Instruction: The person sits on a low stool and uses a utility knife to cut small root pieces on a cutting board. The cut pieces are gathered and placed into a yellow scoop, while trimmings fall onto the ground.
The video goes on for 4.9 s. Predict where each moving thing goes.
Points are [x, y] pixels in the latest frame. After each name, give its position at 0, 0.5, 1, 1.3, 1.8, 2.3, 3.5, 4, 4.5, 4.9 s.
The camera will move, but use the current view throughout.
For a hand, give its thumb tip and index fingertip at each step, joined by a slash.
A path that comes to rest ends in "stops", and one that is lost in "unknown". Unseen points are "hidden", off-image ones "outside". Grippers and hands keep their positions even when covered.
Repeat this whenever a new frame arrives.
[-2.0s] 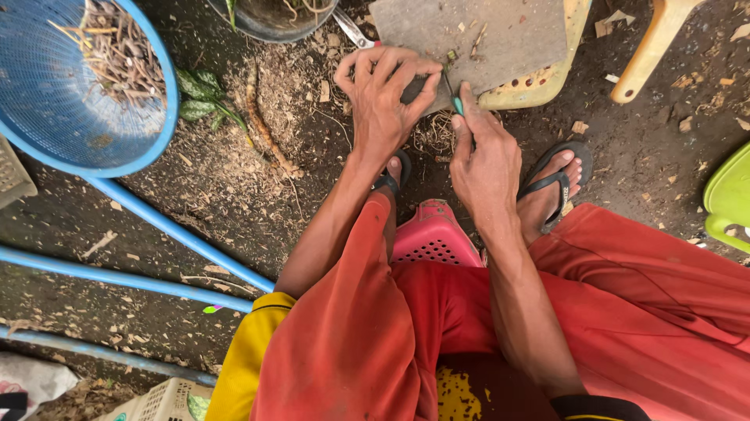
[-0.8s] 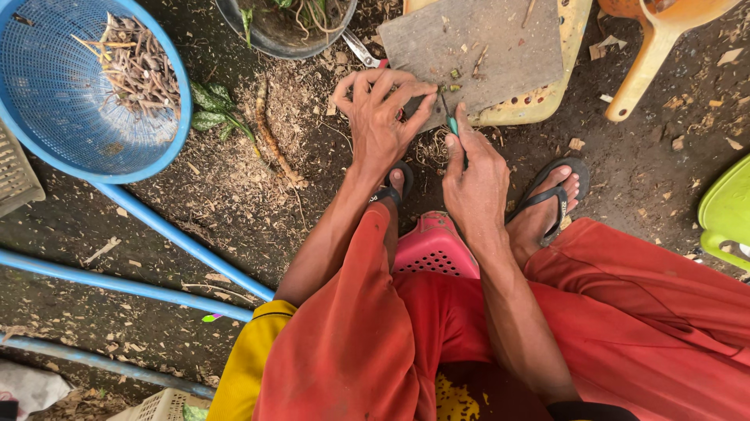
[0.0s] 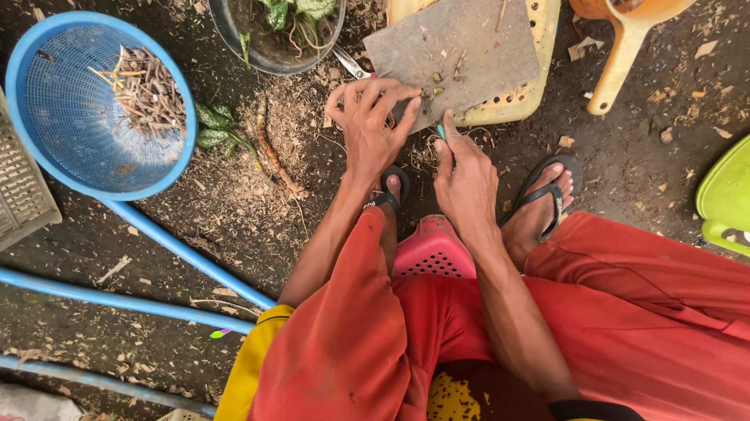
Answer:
thin root stem: hidden hidden hidden hidden hidden [428, 89] [418, 93] [414, 93] [413, 97] [402, 100]
right hand: [442, 143]/[449, 111] [440, 135]/[448, 103] [436, 136]/[443, 104] [433, 133]/[442, 100] [432, 140]/[443, 108] [448, 139]/[453, 105] [435, 140]/[434, 113] [431, 132]/[431, 106] [442, 146]/[445, 126] [448, 150]/[444, 96]

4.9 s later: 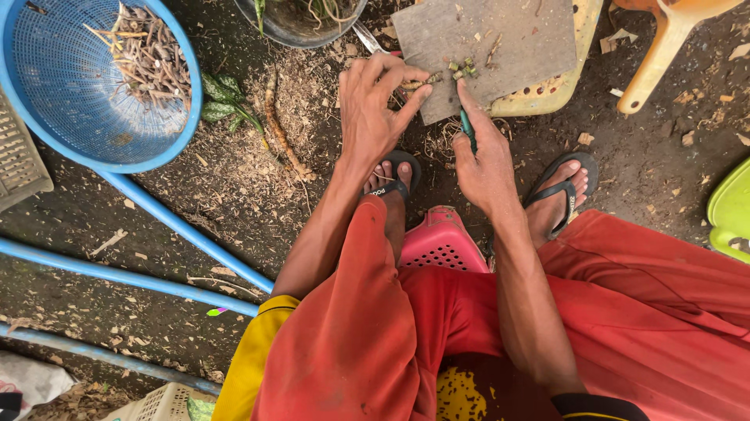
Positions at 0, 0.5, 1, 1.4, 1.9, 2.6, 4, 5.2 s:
teal utility knife: [465, 122] [446, 116] [441, 108] [440, 109] [447, 120] [441, 116] [441, 118] [447, 114]
thin root stem: [417, 83] [429, 77] [427, 76] [429, 74] [417, 81] stops
left hand: [428, 91]/[421, 75] [425, 90]/[422, 76] [421, 89]/[420, 72] [421, 85]/[419, 71] [415, 90]/[411, 74] [418, 85]/[418, 72] [417, 86]/[400, 70] [415, 91]/[403, 73]
right hand: [462, 140]/[463, 81] [442, 127]/[450, 122] [438, 120]/[449, 112] [436, 119]/[447, 115] [442, 128]/[454, 124] [437, 124]/[451, 124] [436, 125]/[451, 126] [440, 122]/[457, 123]

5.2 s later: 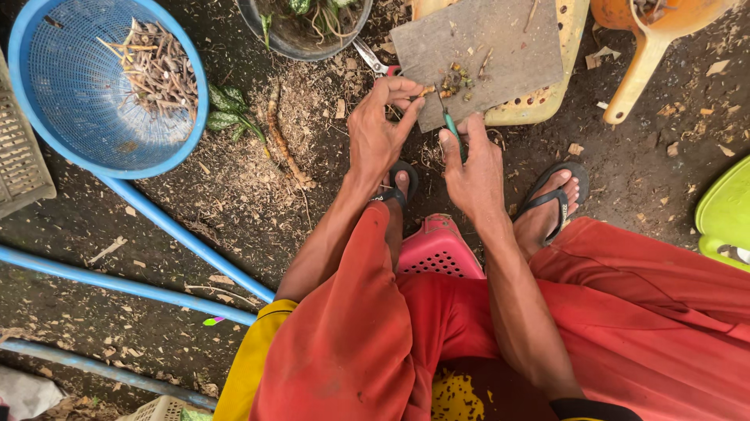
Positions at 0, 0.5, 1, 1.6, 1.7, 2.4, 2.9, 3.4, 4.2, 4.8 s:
teal utility knife: [450, 124] [442, 125] [442, 120] [442, 123] [445, 127] [479, 95] [468, 81] [474, 74] [669, 59] outside
bunch of small cut root pieces: [456, 80] [456, 80] [456, 80] [456, 80] [456, 80] [451, 80] [447, 80] [450, 75] [639, 53] outside
left hand: [420, 102]/[409, 86] [420, 101]/[404, 90] [419, 99]/[404, 94] [418, 94]/[399, 95] [419, 95]/[399, 97] [435, 112]/[437, 61] [438, 100]/[448, 63] [448, 78]/[449, 59] [642, 55]/[657, 33] outside
right hand: [444, 132]/[459, 133] [437, 132]/[452, 130] [438, 127]/[451, 117] [439, 134]/[451, 119] [442, 134]/[456, 132] [468, 102]/[478, 80] [454, 93]/[461, 67] [460, 94]/[467, 73] [630, 54]/[642, 39] outside

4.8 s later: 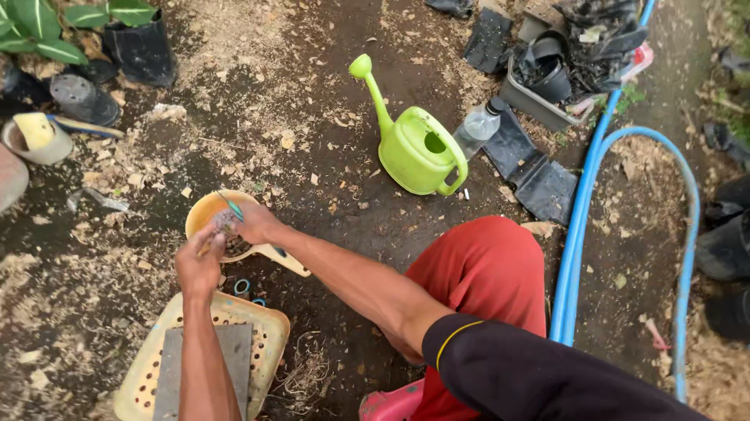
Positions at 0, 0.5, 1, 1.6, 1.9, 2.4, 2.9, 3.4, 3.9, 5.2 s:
teal utility knife: [236, 210] [242, 223] [208, 311] [155, 385] [143, 406] outside [165, 397] [185, 379] [216, 354] [206, 384]
left hand: [221, 237]/[215, 226] [215, 245]/[209, 233] outside/[132, 406] outside outside outside outside outside [188, 410]/[179, 407] [178, 393]/[175, 396]
right hand: [219, 221]/[217, 210] [222, 228]/[224, 232] [186, 320]/[197, 319] [132, 400]/[149, 393] outside outside outside/[128, 420] [159, 408]/[153, 400] [217, 360]/[214, 352] [210, 387]/[203, 371]

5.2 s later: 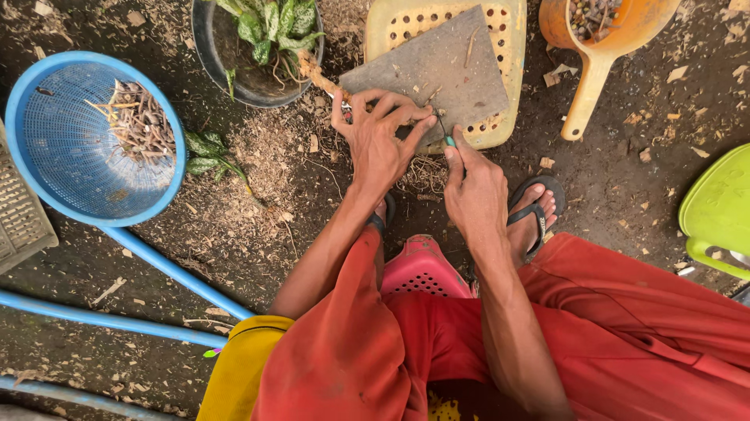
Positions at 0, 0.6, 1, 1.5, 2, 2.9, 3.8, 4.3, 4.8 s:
teal utility knife: [450, 141] [446, 141] [447, 139] [441, 150] [437, 152] [433, 146] [432, 149] [449, 147] [447, 148]
left hand: [434, 120]/[427, 116] [433, 120]/[425, 115] [428, 121]/[425, 113] [422, 128]/[418, 124] [421, 129]/[417, 123] [423, 132]/[420, 121] [420, 130]/[418, 120] stops
right hand: [452, 151]/[458, 128] [448, 150]/[457, 119] [449, 147]/[459, 117] [443, 160]/[454, 130] [439, 161]/[449, 132] [432, 155]/[446, 122] [431, 160]/[444, 125] [449, 155]/[456, 127] [445, 155]/[453, 130]

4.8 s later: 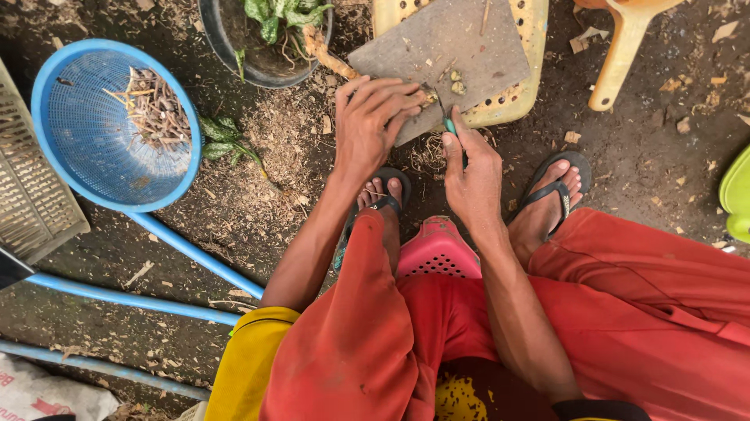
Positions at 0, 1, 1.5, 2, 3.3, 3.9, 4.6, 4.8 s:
teal utility knife: [450, 126] [436, 118] [449, 126] [448, 125] [435, 123] [437, 124] [434, 116] [434, 115]
thick knobby brown root: [361, 81] [355, 91] [361, 104] [366, 107] [348, 100] [351, 101] [347, 93] [345, 92]
left hand: [416, 112]/[419, 97] [412, 105]/[416, 97] [410, 105]/[405, 88] [404, 106]/[401, 88] [399, 114]/[407, 98] [401, 108]/[406, 97] [400, 104]/[397, 86] [397, 104]/[396, 89]
right hand: [447, 134]/[455, 108] [434, 128]/[443, 95] [443, 134]/[448, 106] [444, 132]/[449, 96] [432, 131]/[445, 128] [433, 135]/[446, 134] [429, 126]/[443, 124] [430, 124]/[442, 126]

